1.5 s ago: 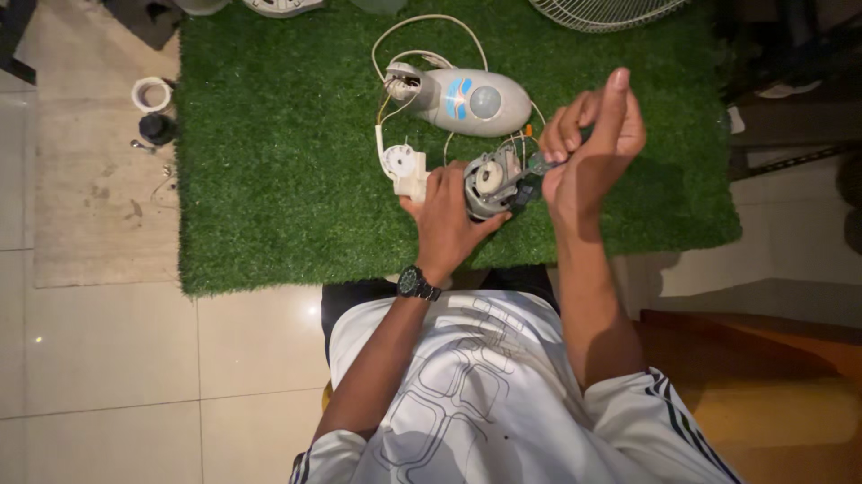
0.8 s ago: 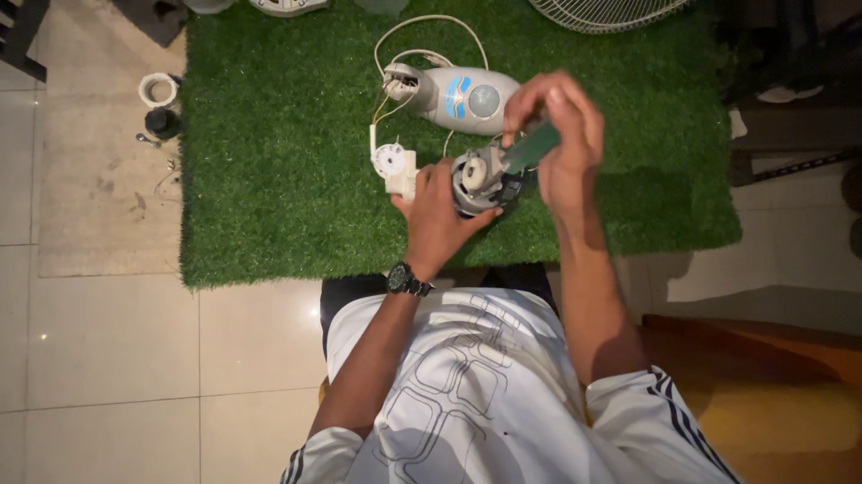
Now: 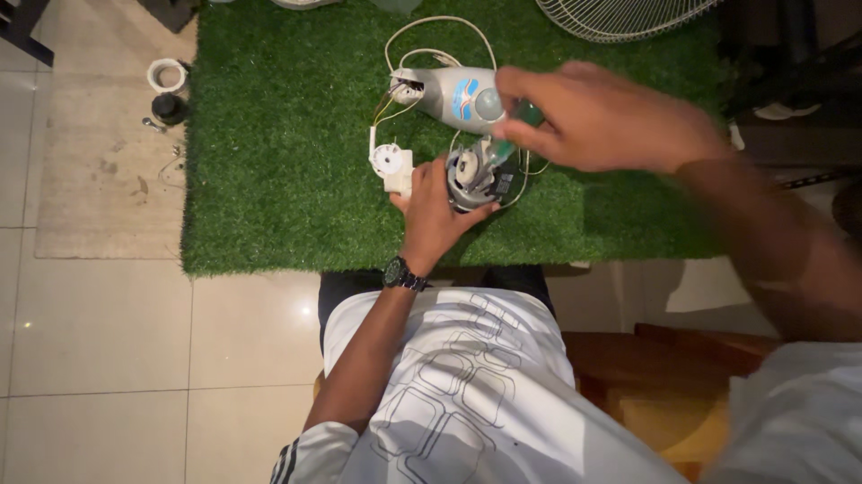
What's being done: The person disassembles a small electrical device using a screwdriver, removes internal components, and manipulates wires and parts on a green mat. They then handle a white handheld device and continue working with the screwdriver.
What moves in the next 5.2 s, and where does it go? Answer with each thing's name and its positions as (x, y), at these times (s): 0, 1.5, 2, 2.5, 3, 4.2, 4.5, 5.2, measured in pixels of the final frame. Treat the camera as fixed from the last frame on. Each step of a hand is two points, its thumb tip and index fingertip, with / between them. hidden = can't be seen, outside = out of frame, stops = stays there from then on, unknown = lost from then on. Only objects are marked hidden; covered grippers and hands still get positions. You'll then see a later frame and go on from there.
green-handled screwdriver: (506, 142) (518, 148) (517, 150) (513, 154) (514, 151) (522, 153) (519, 152) (508, 158)
right hand: (509, 138)/(519, 110) (501, 144)/(514, 114) (500, 144)/(516, 111) (510, 158)/(517, 135) (505, 168)/(499, 115) (537, 169)/(524, 145) (508, 141)/(525, 111) (517, 174)/(506, 147)

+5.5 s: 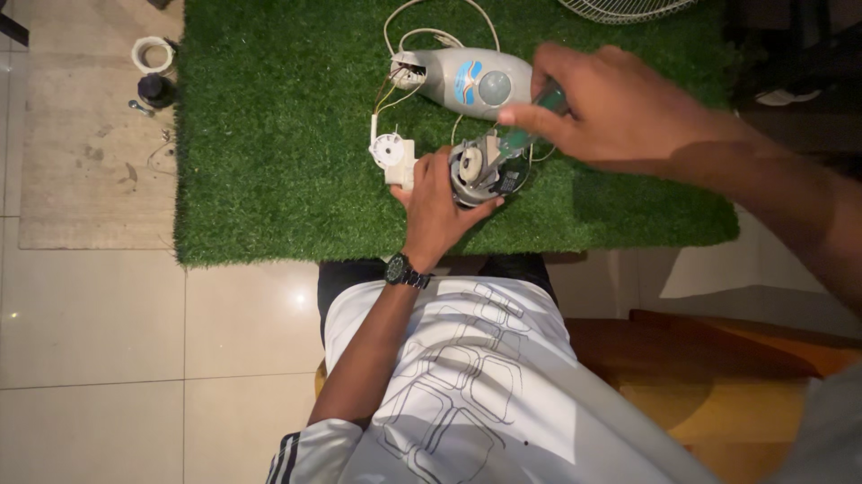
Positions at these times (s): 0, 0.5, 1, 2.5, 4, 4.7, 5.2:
green-handled screwdriver: (519, 136) (522, 141) (524, 136) (580, 126) (517, 143) stops
round metal fan motor: (483, 172) (481, 168) (487, 171) (481, 171) (479, 178) (470, 177) (462, 176)
left hand: (498, 204)/(451, 148) (498, 202)/(451, 148) (502, 204)/(460, 152) (497, 203)/(449, 151) (471, 200)/(467, 187) (353, 179)/(343, 172) (161, 154)/(150, 152)
right hand: (513, 123)/(536, 94) (535, 136)/(554, 107) (527, 152)/(514, 117) (623, 133)/(608, 100) (482, 175)/(493, 134) (479, 167)/(487, 130) (474, 167)/(484, 135)

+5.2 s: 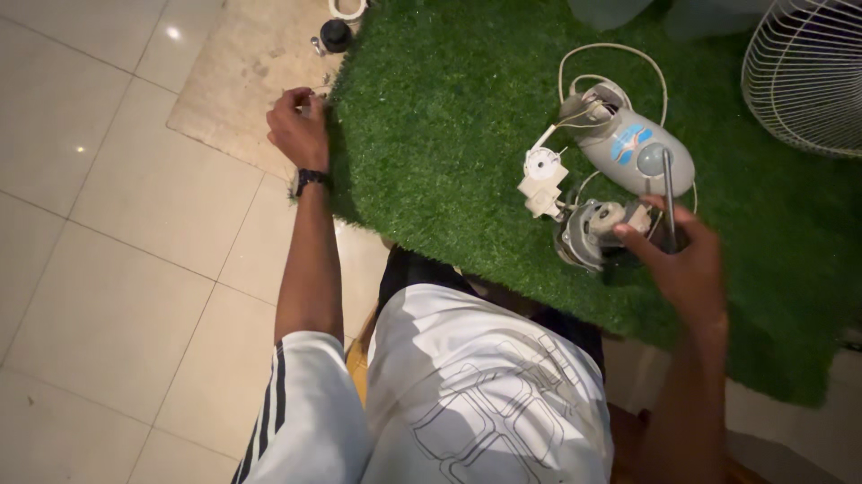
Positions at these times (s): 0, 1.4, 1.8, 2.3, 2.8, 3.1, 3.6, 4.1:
green-handled screwdriver: (671, 222) (709, 275) (637, 230) (587, 243) (575, 214) (573, 208) (591, 187) (601, 203)
round metal fan motor: (599, 234) (597, 258) (609, 263) (617, 268) (592, 255) (573, 251) (566, 253) (568, 258)
left hand: (316, 99)/(308, 94) (606, 263)/(625, 214) (625, 271)/(620, 192) (621, 244)/(624, 223) (602, 220)/(608, 205) (590, 213)/(594, 195) (616, 211)/(613, 197) (630, 226)/(617, 218)
right hand: (620, 231)/(639, 204) (748, 267)/(721, 236) (638, 248)/(643, 219) (594, 302)/(669, 224) (547, 272)/(623, 229) (534, 271)/(624, 231) stops

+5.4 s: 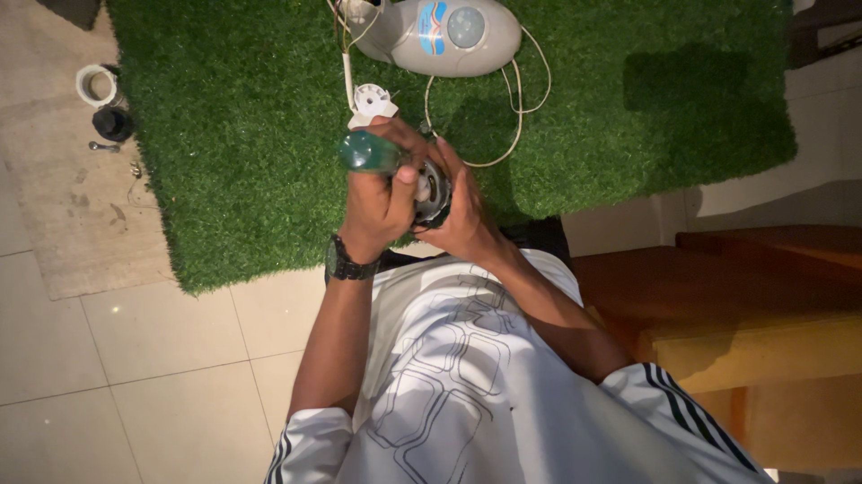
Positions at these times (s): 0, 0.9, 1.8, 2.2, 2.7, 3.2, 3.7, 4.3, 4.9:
green-handled screwdriver: (377, 155) (375, 152) (436, 89) (412, 110) (412, 110) (418, 97) (426, 103) (393, 97) (393, 94)
round metal fan motor: (428, 194) (421, 200) (437, 179) (432, 182) (433, 176) (431, 174) stops
left hand: (418, 162)/(417, 158) (413, 160)/(402, 148) (441, 115)/(448, 86) (448, 116)/(406, 109) (429, 123)/(419, 92) (435, 117)/(425, 92) (421, 117)/(451, 86) (425, 109)/(419, 64) (420, 108)/(416, 67)
right hand: (405, 225)/(448, 144) (399, 226)/(429, 161) (417, 203)/(444, 129) (408, 206)/(436, 134) (412, 202)/(441, 130) (407, 203)/(453, 124) (406, 196)/(454, 114) (398, 202)/(454, 118) (397, 204)/(451, 117)

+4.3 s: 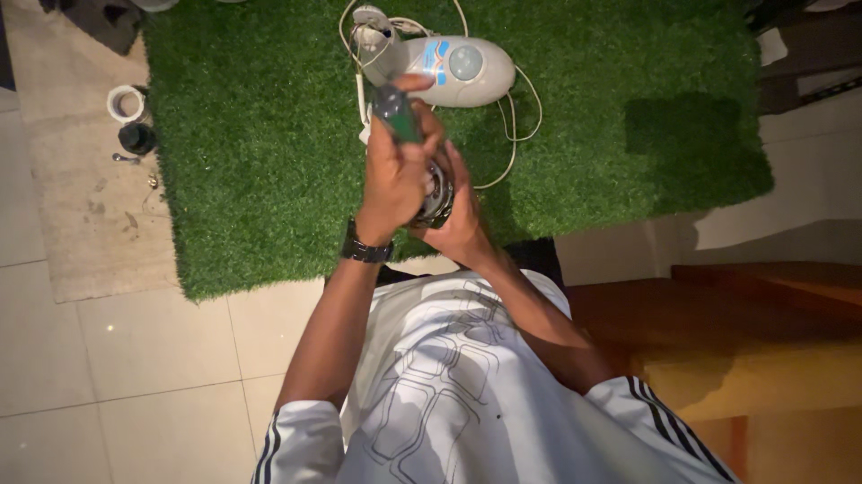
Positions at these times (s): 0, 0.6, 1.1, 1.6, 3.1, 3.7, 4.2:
green-handled screwdriver: (400, 121) (400, 119) (396, 119) (382, 127) (387, 128) (394, 126) (380, 136)
left hand: (429, 132)/(424, 94) (424, 132)/(421, 97) (419, 136)/(412, 93) (424, 112)/(393, 108) (389, 132)/(412, 100) (400, 134)/(413, 90) (425, 122)/(391, 94)

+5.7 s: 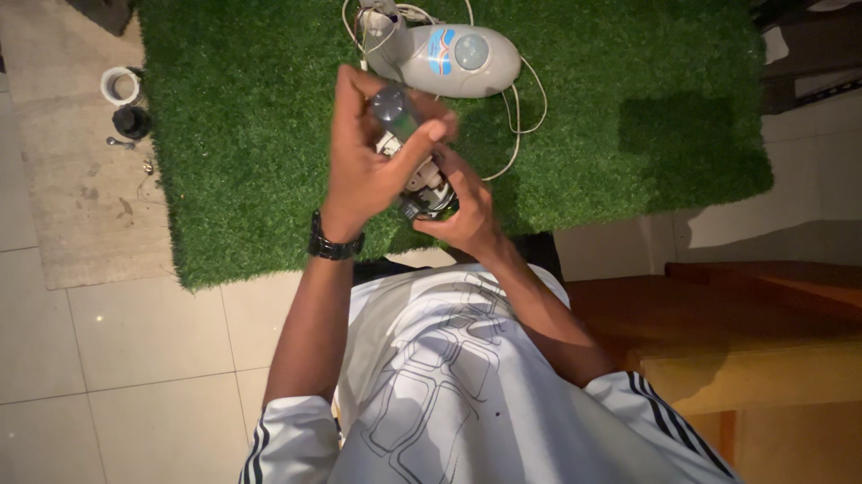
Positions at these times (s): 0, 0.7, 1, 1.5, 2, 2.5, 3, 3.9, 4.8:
green-handled screwdriver: (400, 120) (403, 120) (386, 107) (405, 123) (381, 65) (421, 129) (433, 129) (176, 128) (157, 146)
round metal fan motor: (427, 188) (430, 196) (429, 191) (430, 193) (423, 192) (416, 192) (420, 191) (436, 179) (440, 171)
left hand: (433, 126)/(395, 102) (461, 117)/(412, 62) (429, 116)/(426, 67) (463, 118)/(406, 70) (462, 85)/(437, 60) (434, 164)/(416, 126) (433, 162)/(435, 133) (206, 141)/(196, 130) (179, 147)/(143, 143)
right hand: (414, 218)/(437, 153) (413, 220)/(435, 156) (408, 217)/(431, 155) (412, 215)/(435, 154) (417, 221)/(432, 157) (414, 222)/(433, 163) (416, 222)/(432, 159) (421, 204)/(450, 152) (428, 198)/(454, 148)

